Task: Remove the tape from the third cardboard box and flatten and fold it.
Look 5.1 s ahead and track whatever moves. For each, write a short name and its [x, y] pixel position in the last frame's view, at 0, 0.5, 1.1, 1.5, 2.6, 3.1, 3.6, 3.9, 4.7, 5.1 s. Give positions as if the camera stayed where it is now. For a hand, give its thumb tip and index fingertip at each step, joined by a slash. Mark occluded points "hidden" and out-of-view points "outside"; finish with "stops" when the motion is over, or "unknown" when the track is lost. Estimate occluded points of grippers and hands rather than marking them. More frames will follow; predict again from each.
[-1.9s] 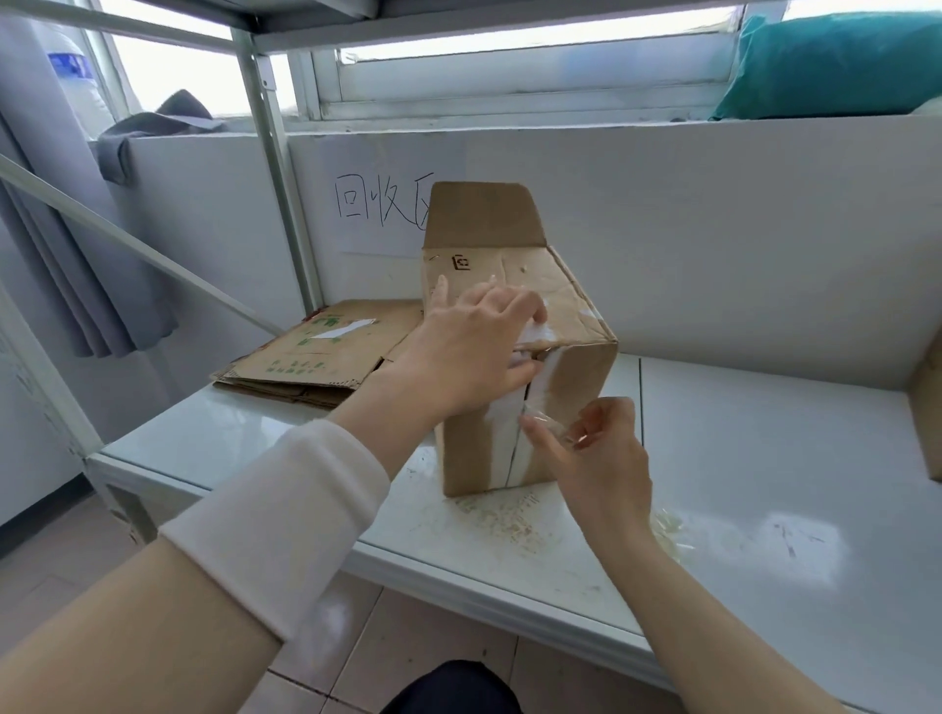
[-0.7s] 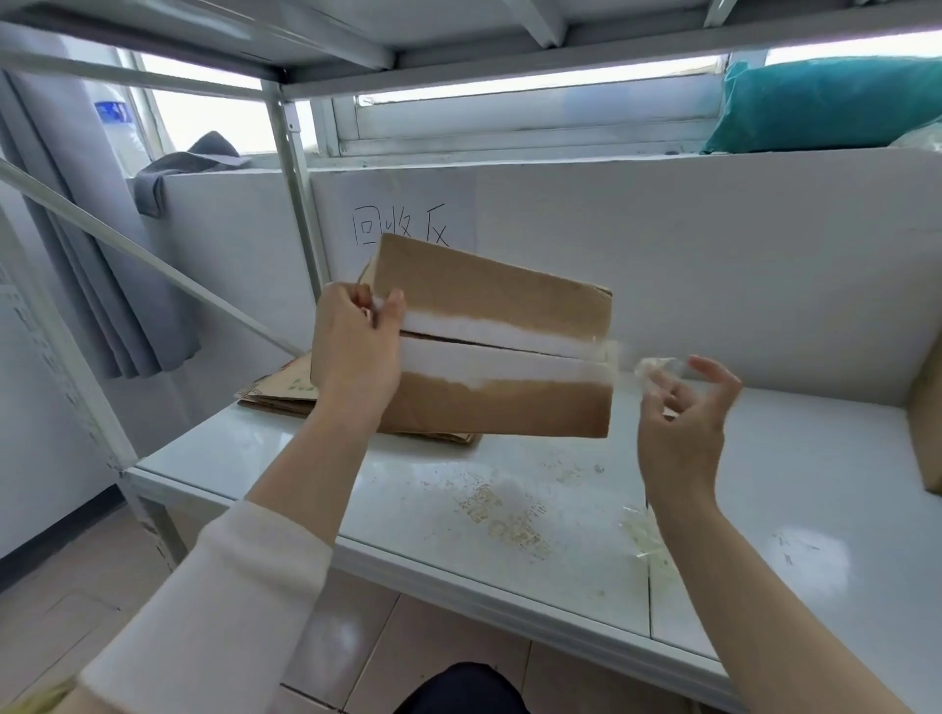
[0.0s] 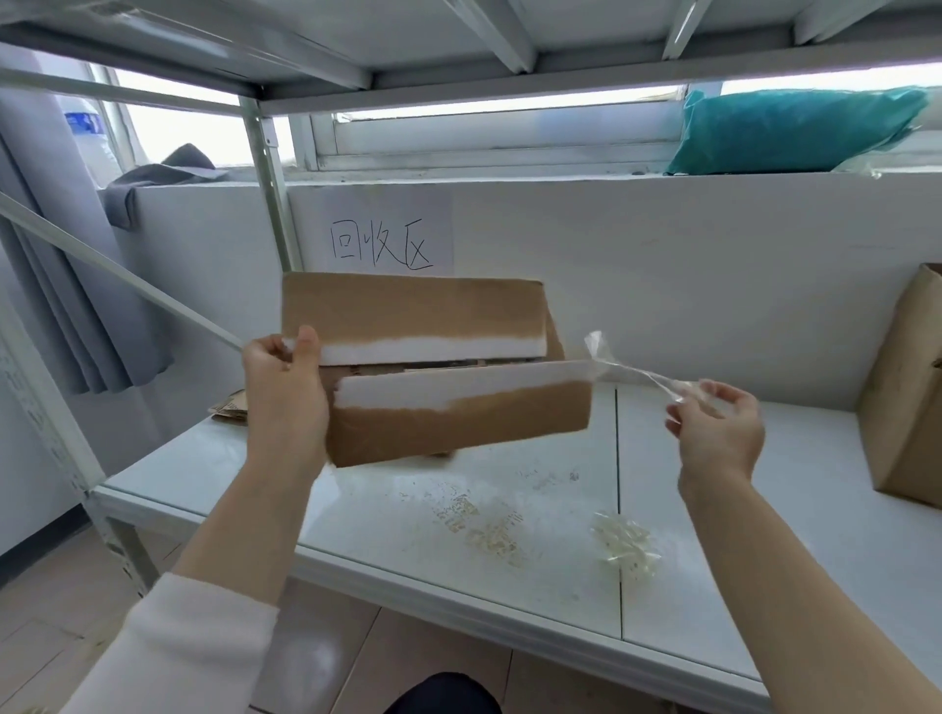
foil-lined cardboard box with white torn patches: [437, 365] [423, 344] [470, 364] [482, 368] [510, 382] [517, 325] [554, 330] [524, 318] [506, 323] [491, 340]
crumpled strip of clear tape: [640, 372] [607, 565] [615, 566] stops
left hand: [301, 319]/[295, 331] [287, 321]/[290, 344] [340, 331]/[343, 349] [355, 339]/[356, 355] [429, 277]/[417, 304] [497, 309]/[428, 250] [445, 222]/[453, 247] [417, 252]/[439, 250] [360, 257]/[368, 249] [334, 251]/[394, 262]
right hand: [683, 389]/[703, 381] [643, 597]/[621, 565] [632, 543]/[612, 533] [641, 530]/[642, 508] [598, 347]/[584, 317] [613, 287]/[586, 313] [656, 293]/[688, 270] [589, 374]/[690, 329] [647, 369]/[627, 369] [619, 383]/[597, 358]

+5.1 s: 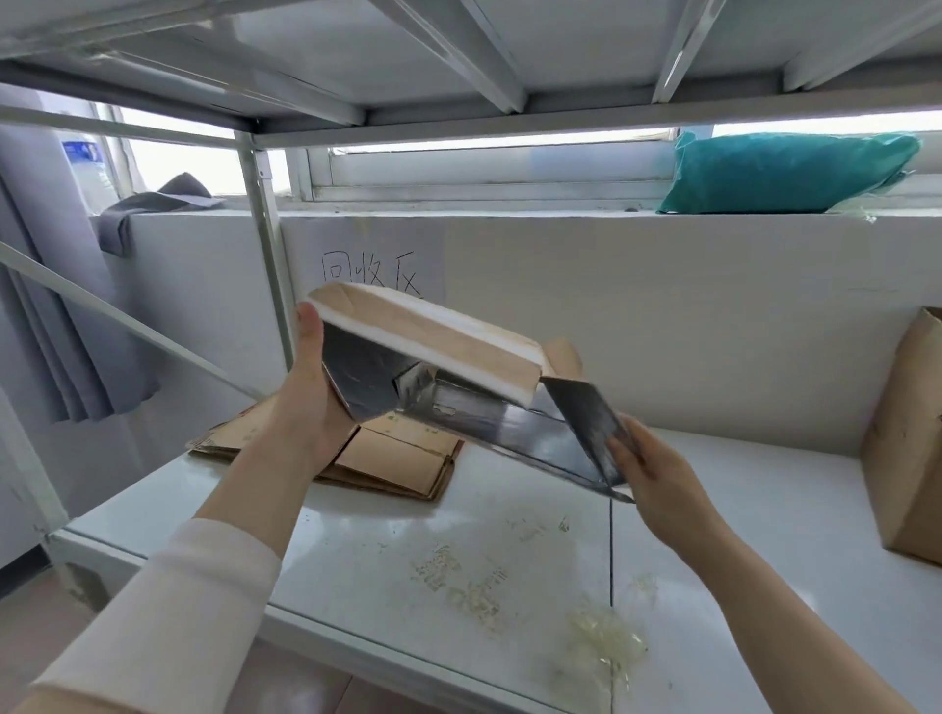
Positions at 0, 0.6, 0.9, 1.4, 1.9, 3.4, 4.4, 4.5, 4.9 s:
foil-lined cardboard box with white torn patches: [471, 390] [351, 518] [351, 564] [376, 574] [376, 578] [382, 584] [357, 580] [357, 575] [309, 514]
left hand: [303, 298]/[371, 306] [208, 544]/[221, 518] [208, 660]/[124, 695] [352, 510]/[343, 477] [345, 509]/[316, 479] [333, 500]/[308, 462] [250, 653]/outside [250, 658]/outside [196, 515]/[192, 527]
right hand: [607, 437]/[583, 409] [455, 534]/[443, 515] [437, 594]/[443, 563] [409, 566]/[434, 522] [414, 588]/[442, 535] [432, 515]/[464, 475] [423, 580]/[454, 532] [423, 579]/[454, 532] [443, 503]/[512, 468]

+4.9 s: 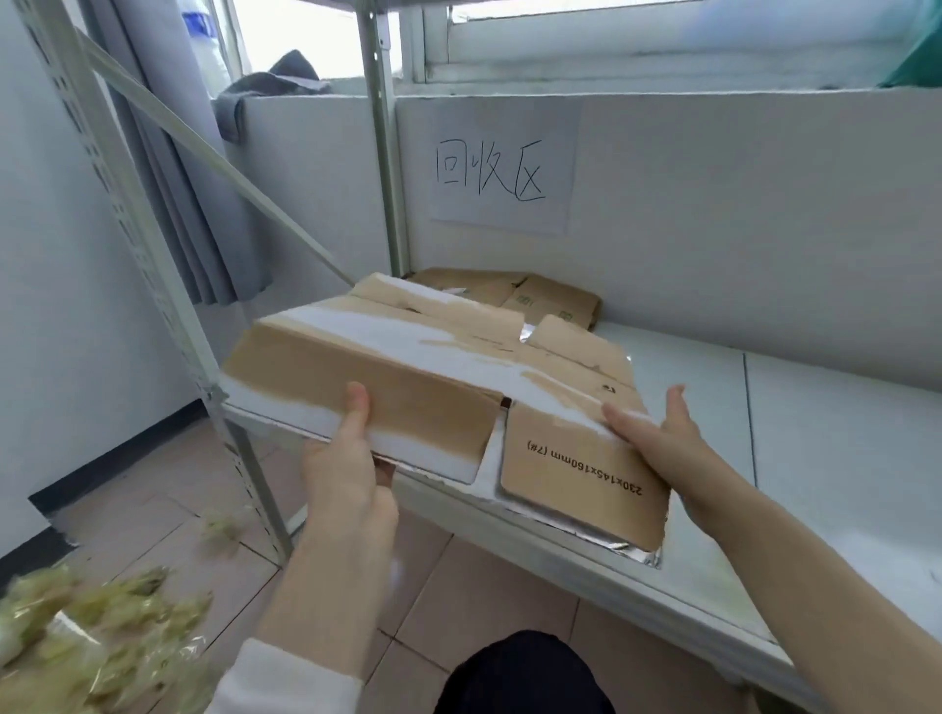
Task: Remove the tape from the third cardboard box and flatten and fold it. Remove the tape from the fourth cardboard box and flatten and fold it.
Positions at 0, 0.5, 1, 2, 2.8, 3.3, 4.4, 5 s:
foil-lined cardboard box with white torn patches: [456, 397] [471, 267] [477, 287] [653, 285] stops
left hand: [368, 380]/[364, 391] [410, 284]/[402, 290] [423, 294]/[408, 293] outside outside outside outside outside
right hand: [601, 402]/[667, 378] [542, 300]/[553, 306] [533, 306]/[559, 299] outside outside outside outside outside

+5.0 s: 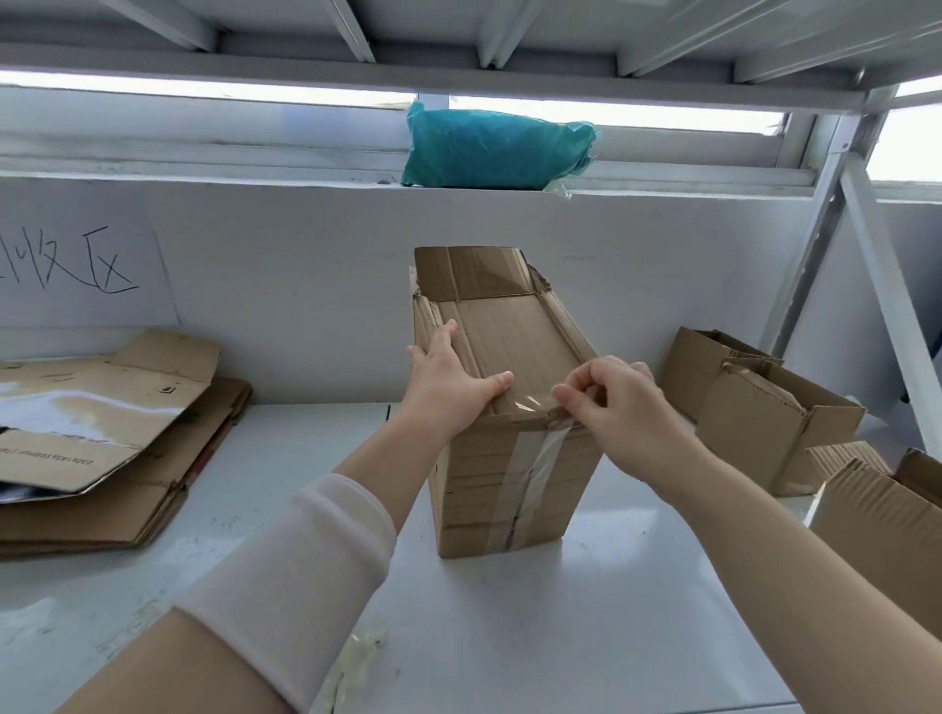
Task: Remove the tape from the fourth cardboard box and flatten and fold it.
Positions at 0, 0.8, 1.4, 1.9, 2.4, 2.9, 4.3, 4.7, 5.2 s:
large cardboard box with shipping label: [503, 405] [508, 403] [513, 406] [510, 410] [464, 372] [415, 403] [214, 366] [262, 385] [442, 414]
crumpled strip of clear tape: [527, 478] [531, 465] [527, 468] [521, 483] [543, 395] [523, 397] [329, 644] [354, 627] [354, 627]
left hand: [513, 370]/[454, 315] [530, 361]/[543, 356] [587, 389]/[556, 390] [557, 386]/[535, 369] [353, 307]/[338, 318] [276, 359]/[266, 379] outside [18, 331]/[13, 361] [378, 269]/[355, 274]
right hand: [547, 382]/[555, 401] [553, 388]/[563, 397] [559, 401]/[571, 427] [543, 491]/[564, 515] [572, 421]/[606, 414] [567, 395]/[574, 388] [343, 645]/[333, 621] [472, 529]/[486, 509] [515, 441]/[535, 377]

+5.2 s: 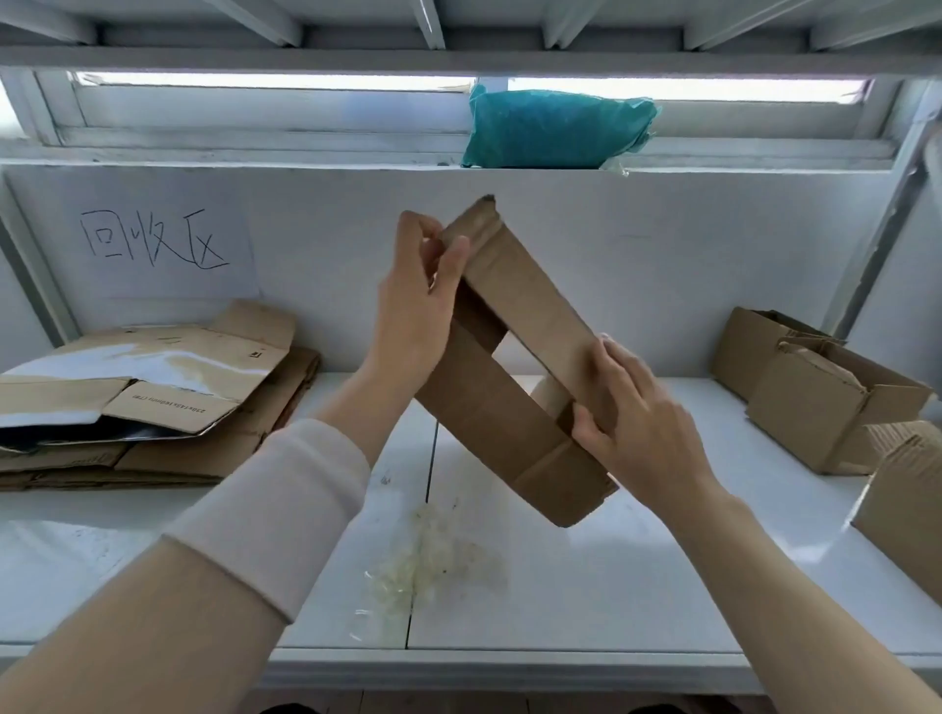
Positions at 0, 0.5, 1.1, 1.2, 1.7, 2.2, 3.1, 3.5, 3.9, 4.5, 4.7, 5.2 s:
large cardboard box with shipping label: [518, 368] [625, 352] [632, 348] [631, 322] [537, 318] [57, 370] [88, 565] [84, 567] [52, 577] [49, 582] [59, 583] [72, 582]
left hand: [464, 242]/[445, 247] [568, 303]/[575, 220] [548, 181]/[546, 172] [510, 187]/[508, 174] [381, 291]/[414, 278] outside [103, 521]/[101, 486] [93, 501]/[62, 482] [90, 553]/[38, 526] [77, 588]/[23, 554] [77, 587]/[25, 553] [81, 589]/[35, 552]
right hand: [578, 398]/[596, 343] [756, 373]/[744, 363] [664, 468]/[675, 449] [688, 442]/[706, 434] [674, 329]/[720, 289] [319, 401]/[283, 372] [152, 546]/[190, 483] [152, 579]/[206, 501] [148, 587]/[207, 506] [186, 528]/[227, 471] [203, 482]/[240, 433] [220, 501]/[260, 453]

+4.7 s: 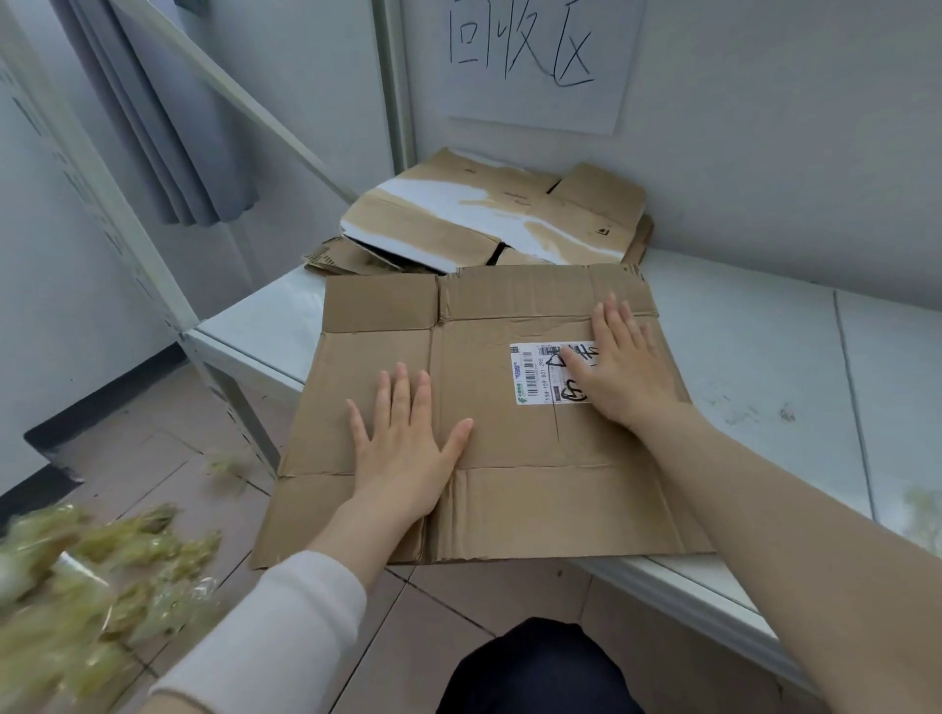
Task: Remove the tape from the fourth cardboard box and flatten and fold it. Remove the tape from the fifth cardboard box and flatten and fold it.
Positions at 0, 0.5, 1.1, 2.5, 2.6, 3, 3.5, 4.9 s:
large cardboard box with shipping label: [486, 415] [500, 415] [505, 401] [502, 267] [499, 262] [488, 237] [513, 225] [513, 225]
left hand: [463, 414]/[417, 362] [464, 416]/[424, 364] [418, 492]/[393, 499] [420, 234]/[353, 248] [424, 232]/[350, 237] [523, 235]/[520, 212] outside outside
right hand: [565, 345]/[601, 299] [578, 371]/[616, 329] [580, 367]/[617, 332] [581, 251]/[602, 274] [582, 254]/[611, 274] [643, 247]/[665, 253] outside outside

